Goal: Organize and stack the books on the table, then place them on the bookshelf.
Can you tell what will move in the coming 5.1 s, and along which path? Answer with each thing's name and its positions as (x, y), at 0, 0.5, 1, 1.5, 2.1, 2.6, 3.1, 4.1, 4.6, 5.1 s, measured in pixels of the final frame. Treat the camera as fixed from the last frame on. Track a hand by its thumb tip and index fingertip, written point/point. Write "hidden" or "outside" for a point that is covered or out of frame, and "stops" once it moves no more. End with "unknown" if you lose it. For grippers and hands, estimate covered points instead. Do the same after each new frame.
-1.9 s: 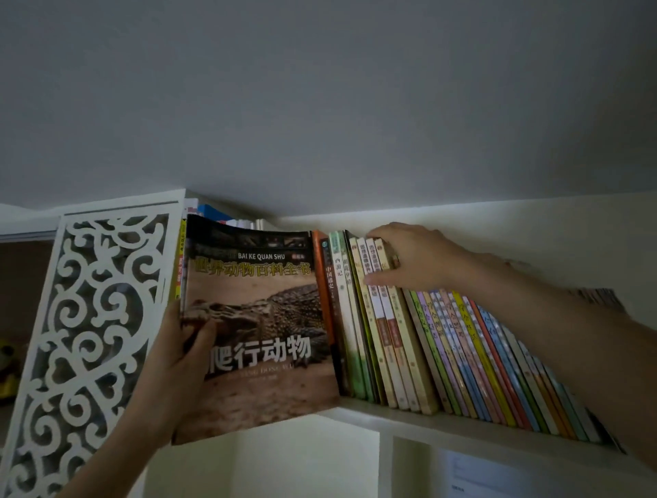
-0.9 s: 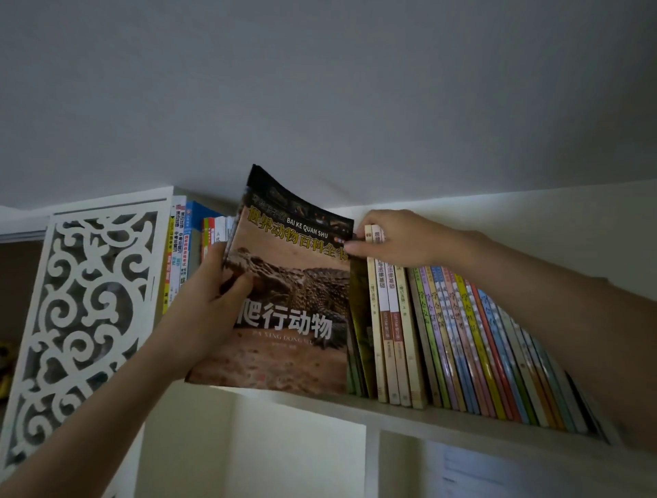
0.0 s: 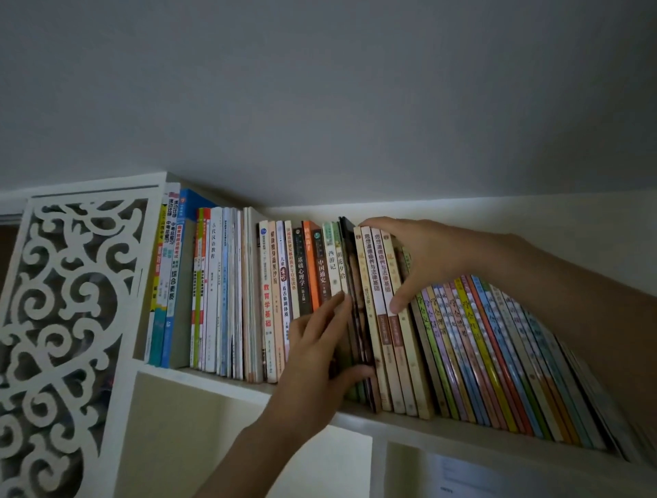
yellow history book with brown spine: (323, 275) (323, 275) (323, 275) (289, 304) (285, 309) (275, 312) (302, 307) (375, 318) (413, 315) (404, 323)
left hand: (372, 364)/(352, 289) (375, 364)/(352, 287) (324, 278)/(317, 231) (336, 264)/(304, 215) (320, 297)/(299, 276) (285, 301)/(260, 260) (272, 290)/(239, 234) (325, 302)/(300, 251) (388, 314)/(370, 273) (381, 316)/(367, 284)
right hand: (390, 308)/(358, 227) (389, 327)/(355, 230) (337, 290)/(341, 205) (326, 282)/(325, 223) (346, 287)/(347, 224) (395, 350)/(403, 266) (393, 384)/(404, 362) (413, 298)/(395, 241) (410, 296)/(408, 244) (415, 305)/(411, 259)

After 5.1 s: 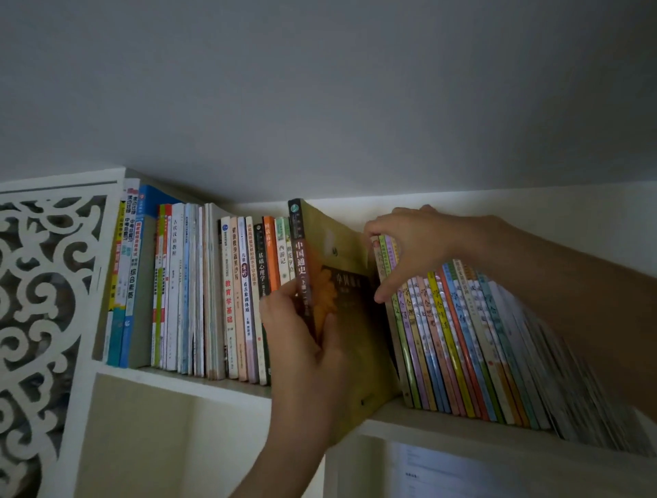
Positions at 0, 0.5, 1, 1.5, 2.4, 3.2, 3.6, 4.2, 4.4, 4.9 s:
yellow history book with brown spine: (344, 313) (339, 314) (355, 308) (356, 310) (359, 321) stops
green psychology book with black spine: (264, 277) (264, 277) (264, 277) (264, 277) (264, 277) (264, 277) (264, 277) (194, 284) (145, 284) (13, 299)
left hand: (332, 309)/(316, 277) (325, 306)/(305, 274) (373, 323)/(342, 274) (373, 376)/(340, 284) (313, 369)/(278, 272) (270, 252)/(261, 206) (272, 253)/(263, 210) (272, 302)/(257, 282) (252, 289)/(236, 270) (174, 322)/(146, 276)
right hand: (369, 297)/(370, 252) (361, 298)/(366, 241) (378, 318)/(358, 232) (377, 331)/(360, 232) (284, 299)/(287, 213) (285, 289)/(285, 223) (266, 282)/(266, 219) (260, 283)/(264, 215) (266, 283)/(270, 216) (268, 282)/(271, 215)

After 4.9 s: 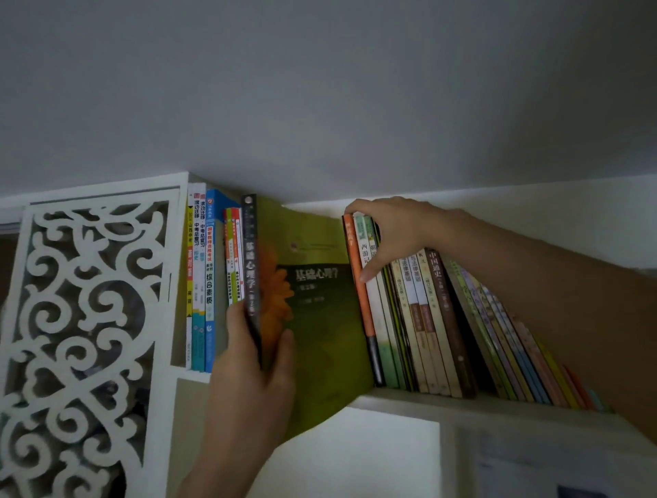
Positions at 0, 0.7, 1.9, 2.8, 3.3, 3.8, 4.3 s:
green psychology book with black spine: (306, 313) (389, 332) (412, 324) (462, 309) (483, 315) (480, 311) (416, 331)
left hand: (295, 326)/(266, 282) (356, 328)/(309, 275) (381, 315)/(350, 263) (440, 301)/(420, 276) (483, 359)/(445, 279) (495, 376)/(422, 287) (465, 375)/(410, 279)
right hand: (358, 283)/(344, 216) (448, 290)/(425, 227) (447, 275)/(441, 233) (444, 245)/(443, 235) (457, 277)/(446, 248) (481, 353)/(438, 217) (455, 369)/(429, 231)

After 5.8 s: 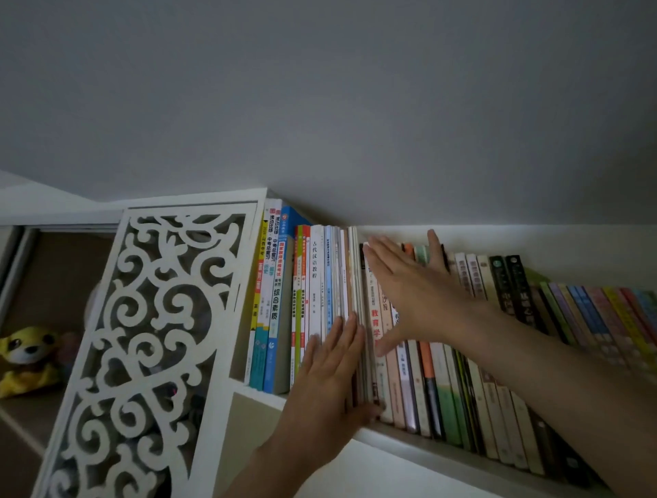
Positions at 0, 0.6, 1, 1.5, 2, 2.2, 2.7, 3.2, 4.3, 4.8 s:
thin tan book with house drawing: (352, 293) (352, 293) (352, 293) (352, 293) (346, 322) (345, 318) (337, 315) (338, 317) (290, 315) (310, 286)
left hand: (384, 398)/(363, 316) (368, 399)/(350, 308) (345, 258)/(340, 222) (350, 242)/(346, 222) (354, 254)/(335, 218) (355, 288)/(339, 280) (369, 314)/(339, 297) (370, 339)/(337, 305) (249, 311)/(240, 293) (273, 281)/(270, 260)
right hand: (370, 351)/(366, 239) (341, 289)/(341, 226) (342, 287)/(342, 230) (353, 289)/(345, 228) (351, 291)/(347, 226) (351, 290)/(349, 225) (363, 304)/(362, 243) (356, 279)/(369, 249) (359, 288)/(372, 259) (370, 246)/(366, 246)

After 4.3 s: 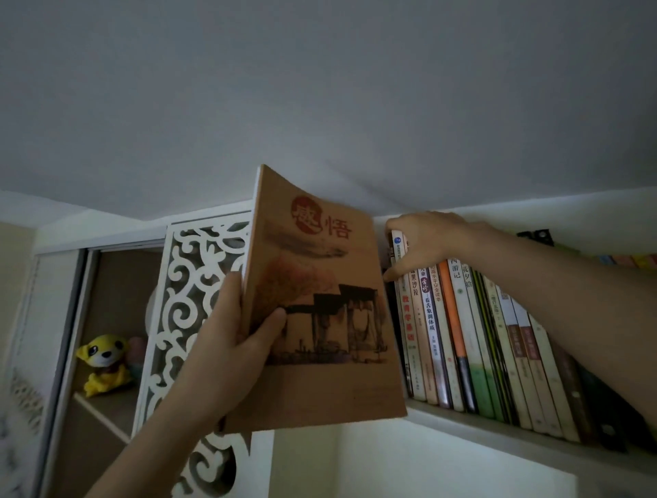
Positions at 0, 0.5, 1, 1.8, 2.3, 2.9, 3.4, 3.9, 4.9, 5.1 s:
thin tan book with house drawing: (318, 306) (335, 279) (334, 282) (359, 278) (388, 303) (390, 310) (385, 303) stops
left hand: (283, 305)/(274, 290) (302, 277)/(297, 260) (314, 269)/(306, 255) (350, 261)/(341, 249) (412, 321)/(386, 288) (413, 367)/(357, 289) (400, 371)/(357, 293) (318, 373)/(298, 299) (444, 370)/(393, 284) (473, 394)/(413, 292)
right hand: (383, 276)/(393, 248) (389, 237)/(386, 236) (385, 263)/(404, 246) (386, 270)/(391, 233) (394, 290)/(391, 231) (386, 301)/(371, 226) (378, 306)/(370, 231) (374, 299)/(344, 222) (416, 301)/(403, 202) (456, 313)/(434, 227)

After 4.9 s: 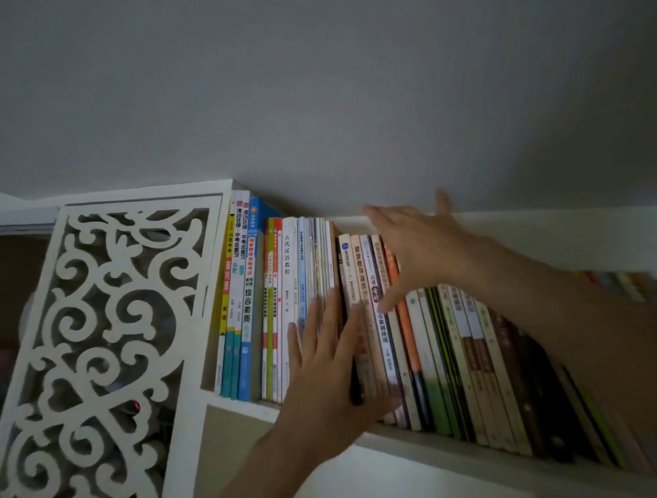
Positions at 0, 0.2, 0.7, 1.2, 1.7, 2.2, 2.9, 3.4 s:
left hand: (407, 389)/(354, 292) (432, 412)/(375, 301) (422, 409)/(369, 299) (512, 421)/(408, 305) (552, 431)/(443, 305) (582, 423)/(451, 308) outside/(580, 316) outside
right hand: (376, 311)/(364, 202) (418, 325)/(394, 231) (399, 319)/(392, 243) (458, 337)/(440, 259) (527, 362)/(478, 233) (549, 373)/(509, 255) outside outside

